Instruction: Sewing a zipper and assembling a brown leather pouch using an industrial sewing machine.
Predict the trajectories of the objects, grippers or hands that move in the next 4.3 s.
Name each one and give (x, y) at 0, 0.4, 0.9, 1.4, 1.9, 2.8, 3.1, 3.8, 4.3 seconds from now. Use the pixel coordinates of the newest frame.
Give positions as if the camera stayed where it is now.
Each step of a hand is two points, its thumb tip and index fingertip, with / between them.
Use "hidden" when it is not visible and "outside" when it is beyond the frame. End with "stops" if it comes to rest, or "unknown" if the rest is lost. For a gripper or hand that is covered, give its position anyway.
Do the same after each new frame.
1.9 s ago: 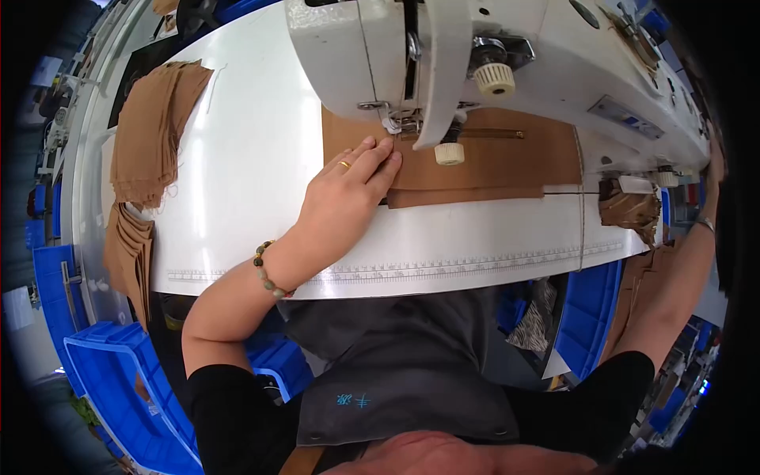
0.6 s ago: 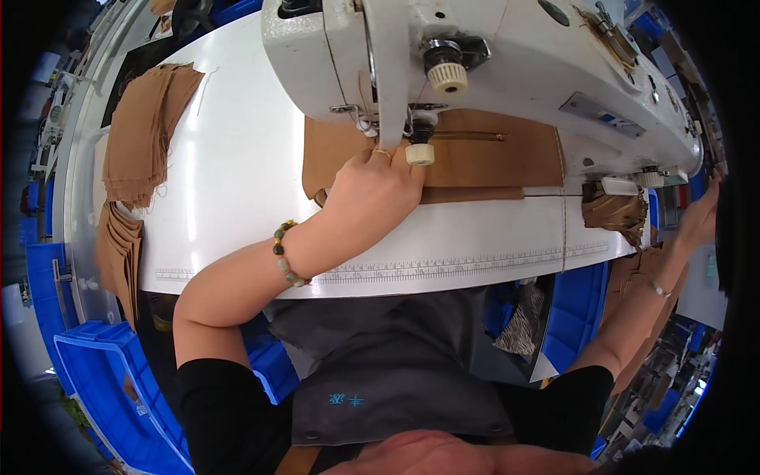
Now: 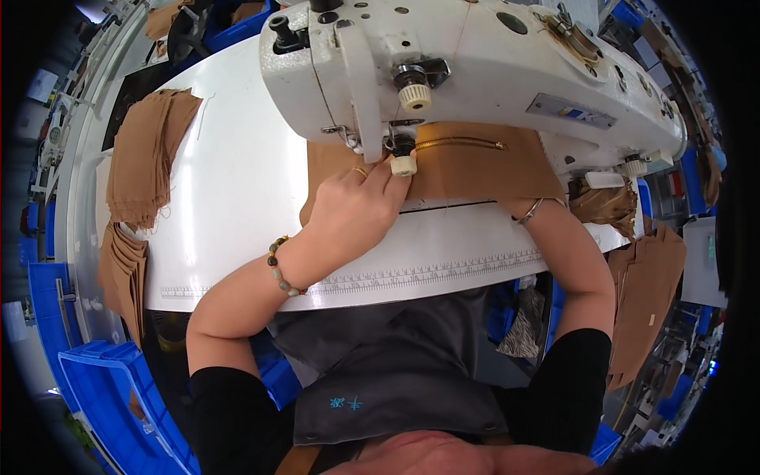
brown leather panel with brass zipper: (433, 164) (435, 179) (413, 168) (413, 163) (412, 158) (407, 149) (405, 149) (397, 161) (398, 169)
left hand: (377, 188)/(400, 155) (362, 211)/(376, 181) (347, 217)/(360, 186) (337, 152)/(338, 130) (359, 120)/(365, 104) (372, 115)/(370, 82) (362, 109)/(361, 95) (351, 185)/(353, 155) (377, 213)/(369, 166)
right hand: (429, 194)/(424, 172) (498, 171)/(501, 146) (409, 202)/(398, 173) (406, 181)/(390, 164) (410, 193)/(379, 163) (399, 174)/(387, 158) (398, 176)/(386, 160) (385, 217)/(380, 161) (410, 207)/(393, 158)

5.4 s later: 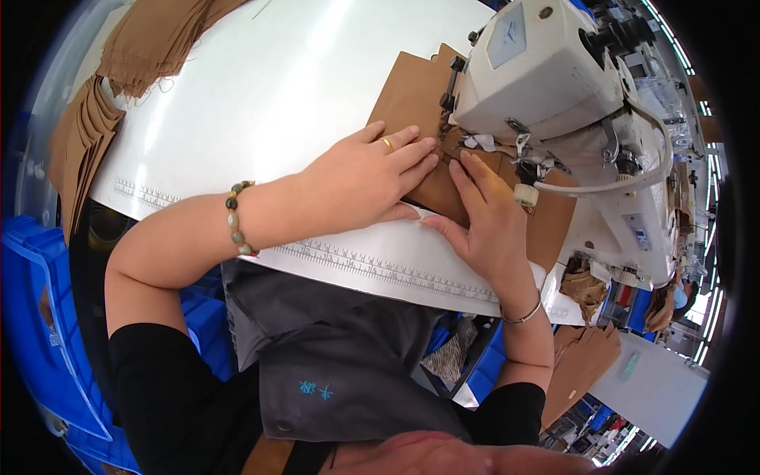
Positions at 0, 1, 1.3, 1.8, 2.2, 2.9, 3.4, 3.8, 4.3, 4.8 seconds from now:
brown leather panel with brass zipper: (469, 176) (471, 169) (472, 166) (473, 166) (475, 161) (475, 160) (469, 166) (473, 174) stops
left hand: (407, 208)/(430, 162) (423, 184)/(438, 148) (425, 186)/(437, 148) (426, 185)/(436, 151) (421, 179)/(434, 155) (426, 186)/(439, 155) (422, 189)/(438, 157) (405, 185)/(430, 153) (404, 187)/(422, 152) (405, 189)/(421, 153)
right hand: (433, 208)/(456, 166) (685, 267)/(687, 258) (677, 274)/(672, 271) (676, 277)/(673, 272) (676, 275)/(674, 278) (675, 279)/(669, 274) (658, 288)/(657, 280) (482, 199)/(489, 190) (440, 183)/(448, 166) (441, 183)/(445, 165)

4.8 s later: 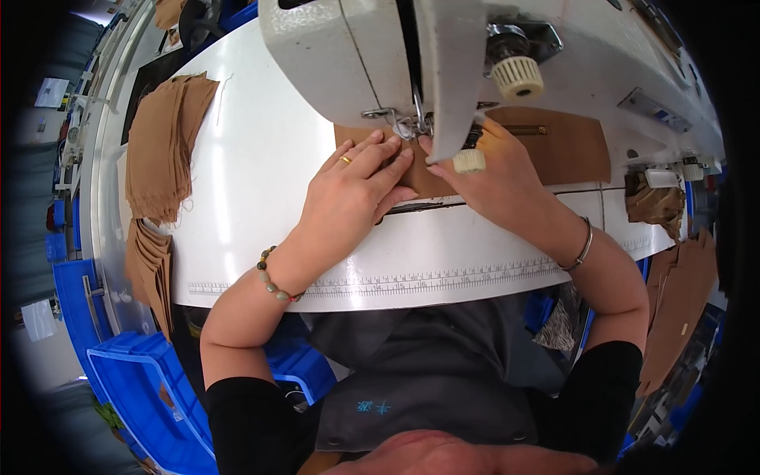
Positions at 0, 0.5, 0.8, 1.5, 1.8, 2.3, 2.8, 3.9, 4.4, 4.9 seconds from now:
brown leather panel with brass zipper: (469, 142) (471, 140) (469, 139) (471, 139) (472, 137) (458, 233) stops
left hand: (409, 196)/(406, 155) (407, 188)/(403, 150) (407, 187)/(404, 148) (406, 183)/(401, 149) (404, 178)/(402, 143) (398, 201)/(399, 151) (395, 222)/(391, 160) (397, 224)/(390, 162) (404, 214)/(398, 156) (413, 223)/(405, 159)
right hand: (440, 173)/(434, 153) (442, 164)/(438, 148) (445, 160)/(444, 150) (444, 159)/(442, 148) (431, 158)/(421, 133) (429, 212)/(428, 176) (420, 213)/(415, 162) (417, 214)/(414, 169) (428, 217)/(420, 168) (430, 219)/(419, 154)

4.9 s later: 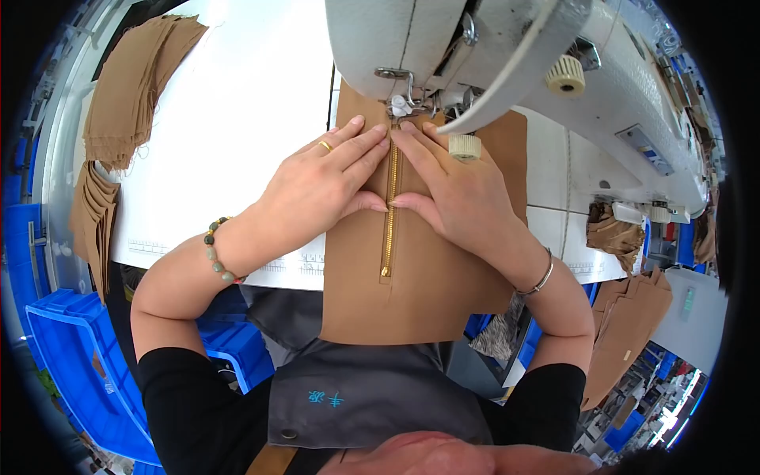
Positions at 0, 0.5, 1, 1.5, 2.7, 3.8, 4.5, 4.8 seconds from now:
brown leather panel with brass zipper: (418, 223) (420, 218) (420, 226) (422, 217) (426, 219) (425, 181) (424, 189) (426, 189)
left hand: (377, 207)/(382, 141) (377, 209)/(384, 137) (378, 215)/(390, 142) (374, 205)/(382, 136) (357, 200)/(366, 133) (367, 265)/(376, 260) (352, 272)/(368, 261) (356, 276)/(370, 261)
right hand: (395, 206)/(399, 138) (398, 214)/(409, 138) (400, 214)/(411, 145) (392, 206)/(407, 139) (382, 209)/(393, 141) (439, 282)/(423, 248) (428, 296)/(412, 250) (415, 304)/(398, 256)

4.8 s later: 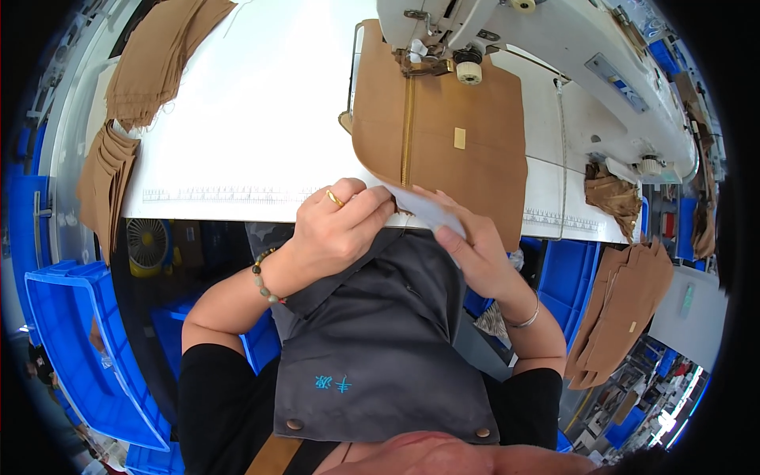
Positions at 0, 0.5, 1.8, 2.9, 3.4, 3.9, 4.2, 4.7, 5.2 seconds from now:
brown leather panel with brass zipper: (437, 133) (463, 153) (442, 148) (429, 159) (430, 151) (431, 131) (432, 131) (432, 126) (435, 107)
left hand: (372, 219)/(386, 201) (387, 207)/(392, 205) (367, 242)/(385, 219) (386, 223)/(395, 137) (387, 199)/(396, 121) (397, 156)/(396, 86) (391, 167)/(394, 98) (386, 191)/(399, 130) (394, 152)/(401, 98)
right hand: (431, 235)/(412, 196) (535, 177)/(512, 157) (449, 211)/(431, 179) (412, 210)/(413, 141) (412, 199)/(414, 133) (413, 154)/(414, 100) (415, 159)/(416, 114) (417, 171)/(417, 135) (420, 135)/(418, 106)

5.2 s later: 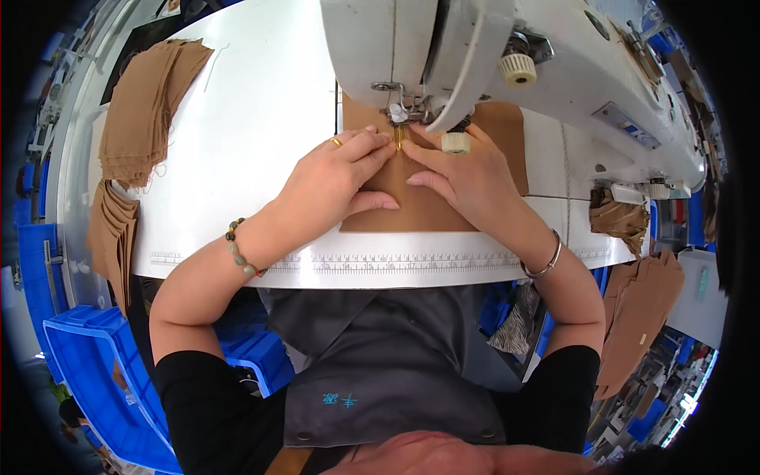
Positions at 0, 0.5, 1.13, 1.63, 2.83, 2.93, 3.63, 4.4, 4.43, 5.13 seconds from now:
brown leather panel with brass zipper: (427, 152) (426, 138) (419, 127) (419, 123) (420, 130) (418, 134) (425, 142) (422, 138) stops
left hand: (388, 205)/(391, 146) (392, 190)/(387, 136) (342, 147)/(347, 123) (378, 157)/(377, 149) (365, 177)/(353, 175) (361, 182)/(344, 181) (391, 204)/(397, 149) (391, 194)/(395, 141) (391, 193)/(396, 140) (393, 185)/(391, 136)
right hand: (414, 184)/(410, 152) (418, 172)/(406, 133) (414, 174)/(418, 148) (435, 146)/(443, 154) (404, 188)/(409, 151) (393, 219)/(397, 151) (435, 139)/(429, 149) (413, 171)/(409, 150) (413, 170)/(409, 148) (411, 162)/(408, 143)

